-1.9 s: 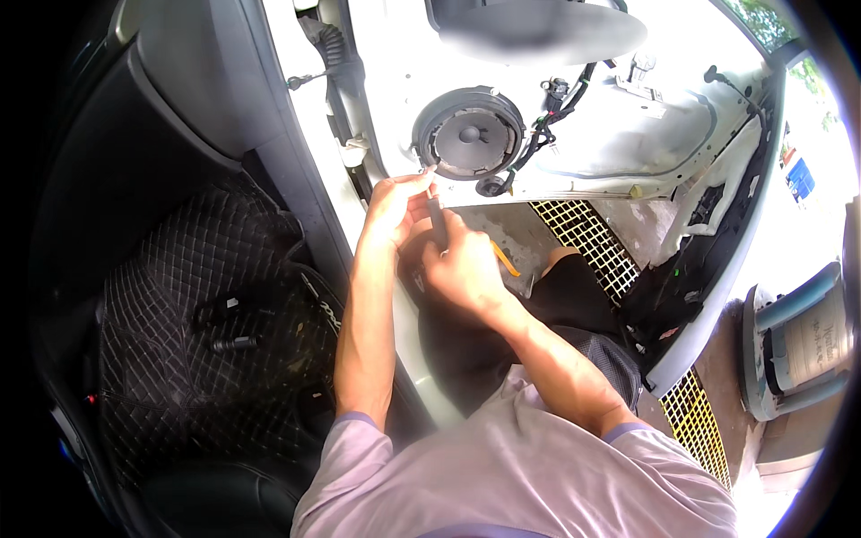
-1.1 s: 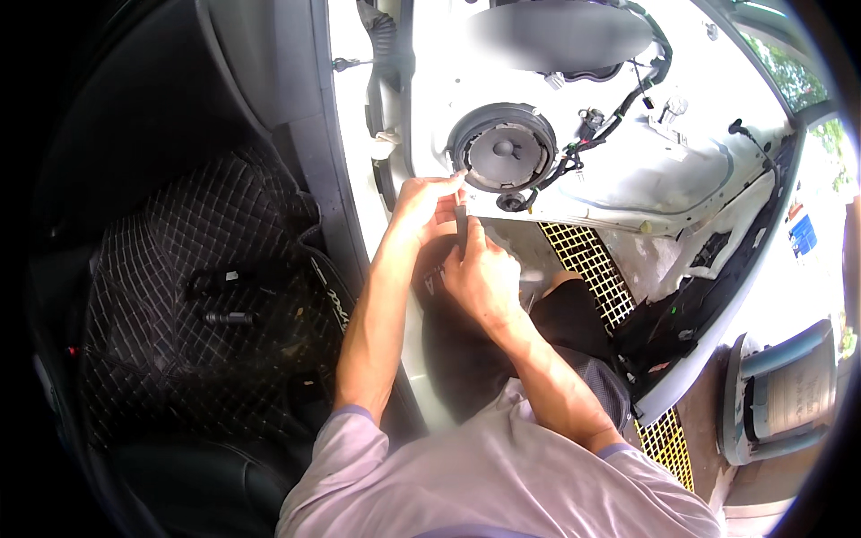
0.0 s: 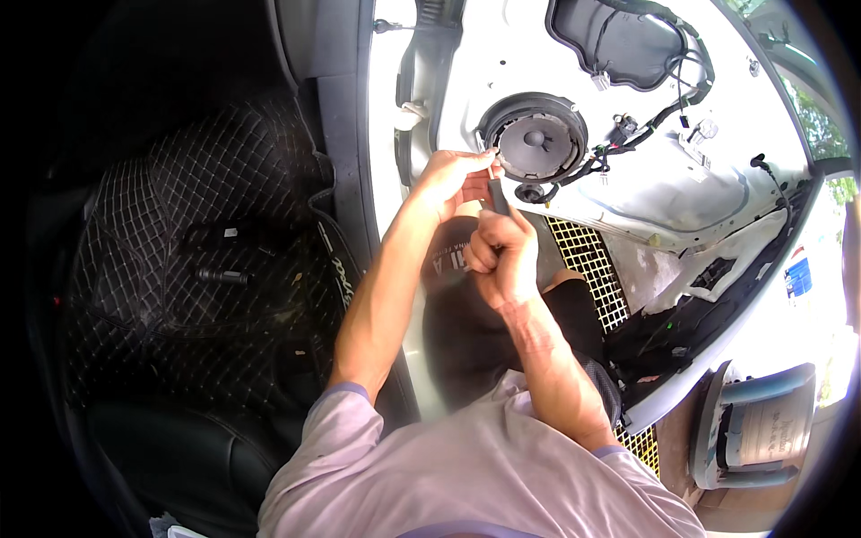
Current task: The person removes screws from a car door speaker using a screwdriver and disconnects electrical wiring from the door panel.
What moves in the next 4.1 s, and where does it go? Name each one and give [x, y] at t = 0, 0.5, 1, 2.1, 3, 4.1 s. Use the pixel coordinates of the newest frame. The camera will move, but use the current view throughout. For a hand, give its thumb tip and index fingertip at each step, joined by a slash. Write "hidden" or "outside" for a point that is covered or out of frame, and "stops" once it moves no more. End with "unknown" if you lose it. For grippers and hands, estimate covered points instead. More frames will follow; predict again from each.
black-handled screwdriver: [495, 188] [474, 201] stops
ratchet wrench with gray grip: hidden [526, 267] [537, 266] [525, 278] [537, 270] [472, 246]
right hand: [482, 221]/[481, 192] [462, 236]/[481, 204] [470, 237]/[491, 210] [465, 236]/[484, 212] [462, 236]/[492, 204] [465, 228]/[485, 203]

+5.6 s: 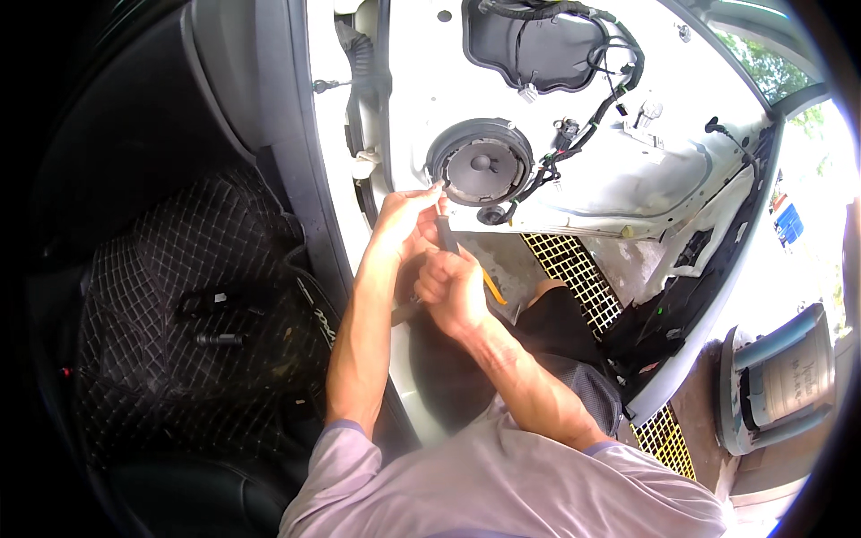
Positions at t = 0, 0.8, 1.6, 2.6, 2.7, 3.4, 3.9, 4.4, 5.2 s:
black-handled screwdriver: [443, 223] [437, 224] [417, 228] [487, 256] [488, 254] [489, 249] [496, 249] [507, 254] [516, 244]
ratchet wrench with gray grip: [410, 308] [502, 282] [475, 293] [489, 308] [490, 307] [538, 319] [502, 298] [563, 303] [533, 299]
left hand: [439, 183]/[444, 194] [437, 186]/[443, 190] [417, 173]/[429, 186] [489, 215]/[485, 208] [490, 215]/[486, 207] [488, 214]/[488, 212] [497, 227]/[499, 239] [508, 229]/[512, 241] [520, 218]/[519, 225]
right hand: [429, 254]/[426, 239] [436, 264]/[452, 229] [412, 256]/[438, 229] [487, 290]/[493, 272] [488, 290]/[494, 271] [491, 295]/[505, 267] [482, 278]/[487, 261] [511, 293]/[527, 262] [506, 265]/[497, 265]

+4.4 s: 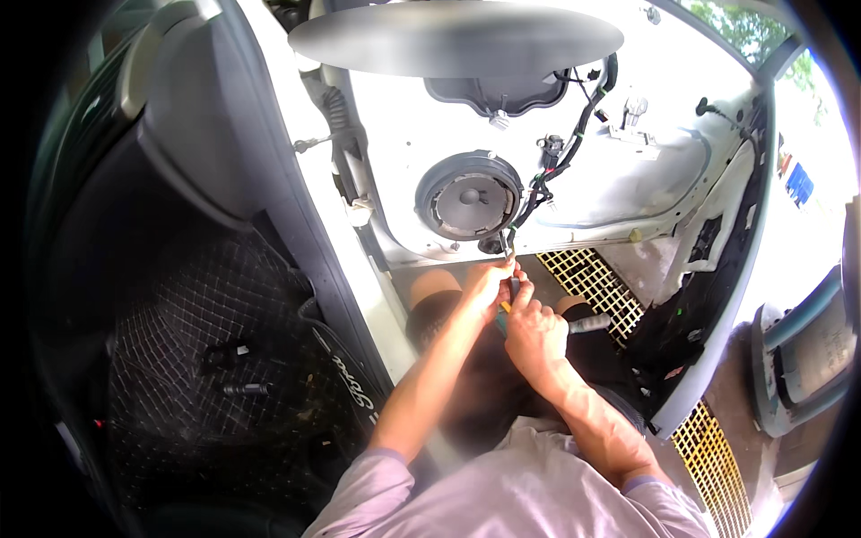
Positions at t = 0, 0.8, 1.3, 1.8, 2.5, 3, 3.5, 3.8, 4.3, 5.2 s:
black-handled screwdriver: [513, 282] [519, 273] [513, 283] [522, 267] [520, 273] stops
ratchet wrench with gray grip: [573, 325] [542, 325] [523, 325] [518, 344] [526, 347] [534, 308] [536, 315] [529, 346] [541, 313] [532, 348]
left hand: [511, 257]/[517, 269] [521, 246]/[521, 252] [517, 252]/[520, 257] [522, 243]/[525, 243] [513, 245]/[531, 248] [520, 243]/[525, 247] [527, 244]/[527, 249] [518, 246]/[529, 249] stops
right hand: [521, 321]/[532, 289] [510, 296]/[503, 296] [509, 329]/[521, 305] [508, 345]/[517, 336] [526, 290]/[515, 310] [516, 295]/[526, 308] [515, 304]/[525, 319] [526, 294]/[516, 311] [521, 297]/[520, 315] [531, 292]/[524, 303]

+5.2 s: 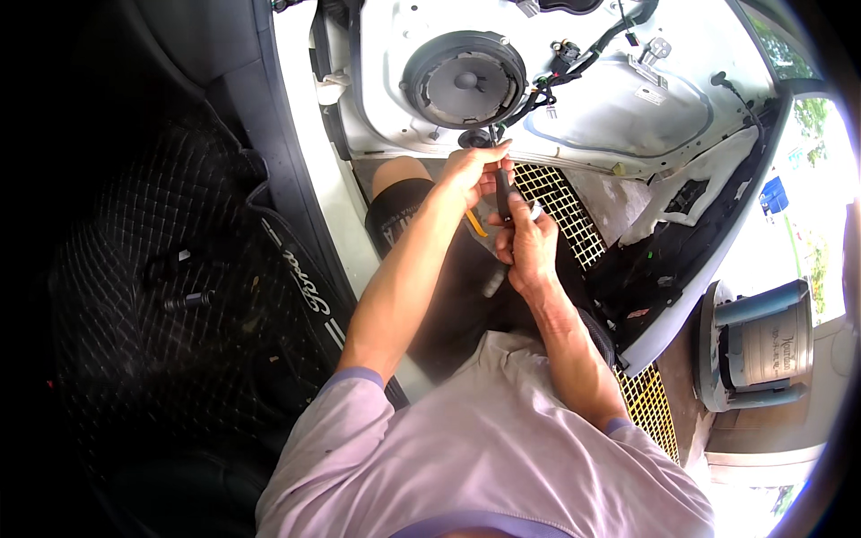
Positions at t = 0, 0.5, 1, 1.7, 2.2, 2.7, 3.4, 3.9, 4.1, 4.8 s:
ratchet wrench with gray grip: [510, 257] [515, 219] [510, 245] [514, 250] [512, 242] [530, 205] [516, 208] [531, 253] [542, 265] [530, 225]
right hand: [516, 194]/[505, 206] [498, 208]/[518, 199] [503, 197]/[498, 208] [509, 193]/[502, 206] [503, 192]/[501, 205] [509, 193]/[513, 200] [495, 199]/[501, 199] [531, 204]/[516, 221] [535, 227]/[526, 229] [513, 230]/[527, 212]

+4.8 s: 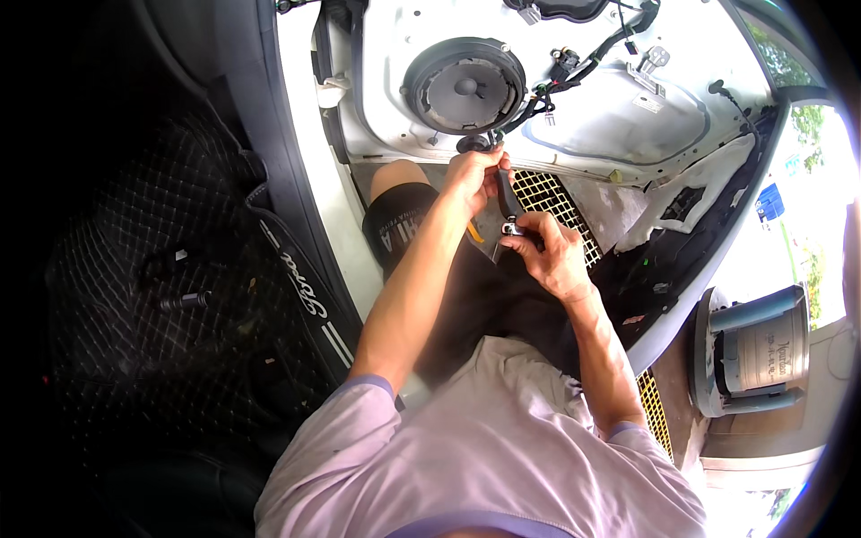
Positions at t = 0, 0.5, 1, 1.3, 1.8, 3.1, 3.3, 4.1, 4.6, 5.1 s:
black-handled screwdriver: [503, 182] [506, 183] [506, 184] [501, 183] [499, 189] [505, 191] [506, 194] [683, 47] outside outside
ratchet wrench with gray grip: [526, 235] [529, 235] [528, 232] [521, 233] hidden [559, 245] [556, 247] [735, 144] [743, 26] hidden
left hand: [502, 149]/[506, 151] [505, 150]/[509, 152] [503, 147]/[506, 152] [499, 148]/[504, 151] [498, 156]/[502, 161] [501, 154]/[505, 166] [498, 148]/[508, 156] outside outside outside
right hand: [510, 239]/[524, 222] [518, 243]/[530, 225] [519, 238]/[530, 221] [505, 232]/[514, 223] [485, 220]/[505, 223] [499, 214]/[515, 209] [504, 215]/[513, 204] [702, 91]/[715, 76] outside outside

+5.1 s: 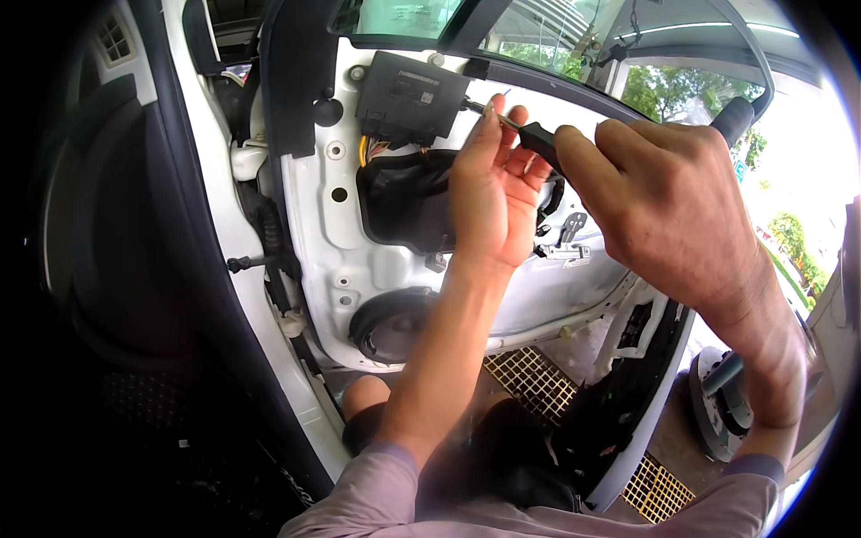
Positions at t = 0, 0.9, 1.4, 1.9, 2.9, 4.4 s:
black-handled screwdriver: [529, 134] [560, 122] [552, 109] [560, 100] hidden [563, 100]
ratchet wrench with gray grip: [710, 137] [705, 82] [700, 53] [632, 112] [651, 234] [660, 221]
left hand: [476, 112]/[496, 104] [531, 92]/[547, 98] [518, 87]/[538, 87] [517, 83]/[540, 81] [496, 57]/[510, 56] [514, 70]/[533, 75]
right hand: [596, 164]/[591, 150] [624, 150]/[628, 141] [611, 104]/[619, 114] [606, 117]/[608, 112] [576, 124]/[571, 132] [598, 142]/[604, 145]

